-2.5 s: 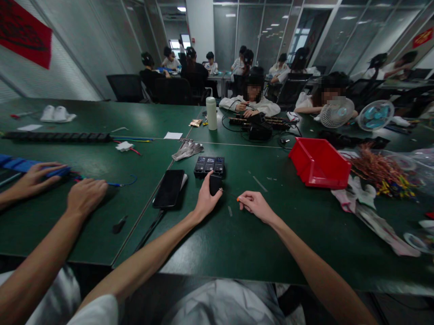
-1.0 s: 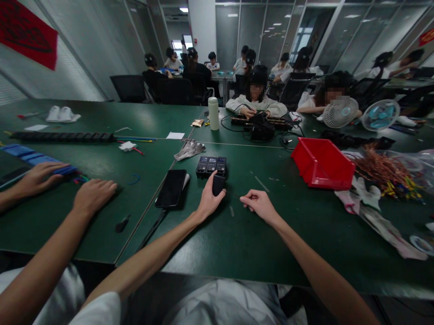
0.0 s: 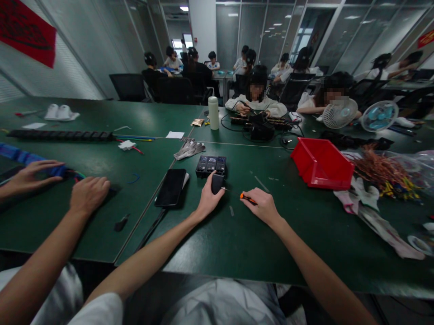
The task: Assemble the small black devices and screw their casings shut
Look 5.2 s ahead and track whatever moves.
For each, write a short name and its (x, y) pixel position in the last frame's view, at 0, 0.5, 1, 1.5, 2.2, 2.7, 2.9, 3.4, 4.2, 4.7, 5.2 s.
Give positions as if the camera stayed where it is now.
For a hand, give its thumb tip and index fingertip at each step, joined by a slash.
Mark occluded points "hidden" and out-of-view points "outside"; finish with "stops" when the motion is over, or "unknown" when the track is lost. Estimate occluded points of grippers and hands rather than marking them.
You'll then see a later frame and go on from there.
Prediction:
right hand: (244, 201)/(243, 198) (243, 199)/(242, 199) (244, 197)/(244, 202) (242, 199)/(244, 200) (242, 201)/(240, 197) (243, 199)/(243, 193) (246, 193)/(244, 192) (242, 197)/(241, 196) (244, 202)/(241, 199) (244, 197)/(242, 197) (245, 196)/(244, 200)

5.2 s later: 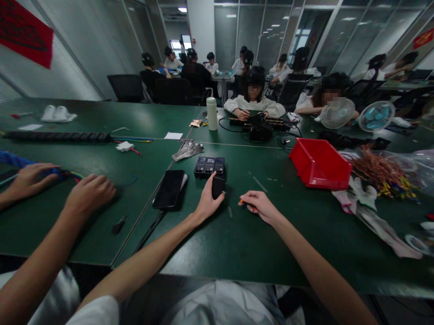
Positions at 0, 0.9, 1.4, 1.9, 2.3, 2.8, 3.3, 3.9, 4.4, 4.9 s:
small black device casing: (218, 188) (216, 186) (216, 186) (217, 186) (213, 184) (218, 191) (220, 192) (224, 195) (228, 194) (230, 191)
left hand: (223, 192)/(216, 172) (221, 190)/(213, 171) (221, 191)/(213, 171) (222, 190)/(215, 172) (219, 186)/(212, 172) (220, 187)/(215, 176) (222, 188)/(215, 173) (225, 191)/(220, 180) (227, 191)/(219, 180) (229, 193)/(226, 183)
right hand: (243, 196)/(243, 201) (242, 201)/(241, 199) (241, 200)/(242, 200) (241, 199)/(242, 200) (243, 195)/(244, 195) (240, 201)/(239, 198) (239, 203)/(239, 199) (237, 204)/(235, 196) (234, 208)/(238, 185) (243, 197)/(249, 181)

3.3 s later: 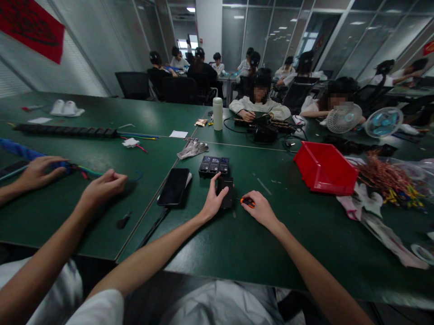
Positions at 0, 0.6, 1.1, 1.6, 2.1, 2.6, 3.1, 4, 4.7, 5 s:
small black device casing: (226, 192) (229, 196) (233, 195) (236, 192) (237, 195) (238, 199) (237, 199) (223, 190) (219, 187) (219, 187)
orange and black screwdriver: (248, 201) (248, 203) (251, 204) (257, 204) (257, 205) (254, 204) (254, 204) (254, 194) (251, 198) (251, 198)
left hand: (228, 188)/(221, 174) (231, 191)/(226, 181) (233, 191)/(224, 180) (235, 193)/(231, 184) (241, 204)/(238, 192) (244, 212)/(240, 194) (244, 210)/(240, 194) (229, 190)/(223, 179) (225, 187)/(220, 175) (225, 187)/(220, 175)
right hand: (244, 204)/(243, 201) (242, 205)/(240, 197) (239, 209)/(244, 186) (249, 198)/(256, 183) (247, 200)/(253, 184) (241, 206)/(244, 193) (241, 206)/(244, 188) (249, 196)/(249, 194) (245, 200)/(243, 198) (246, 200)/(243, 198)

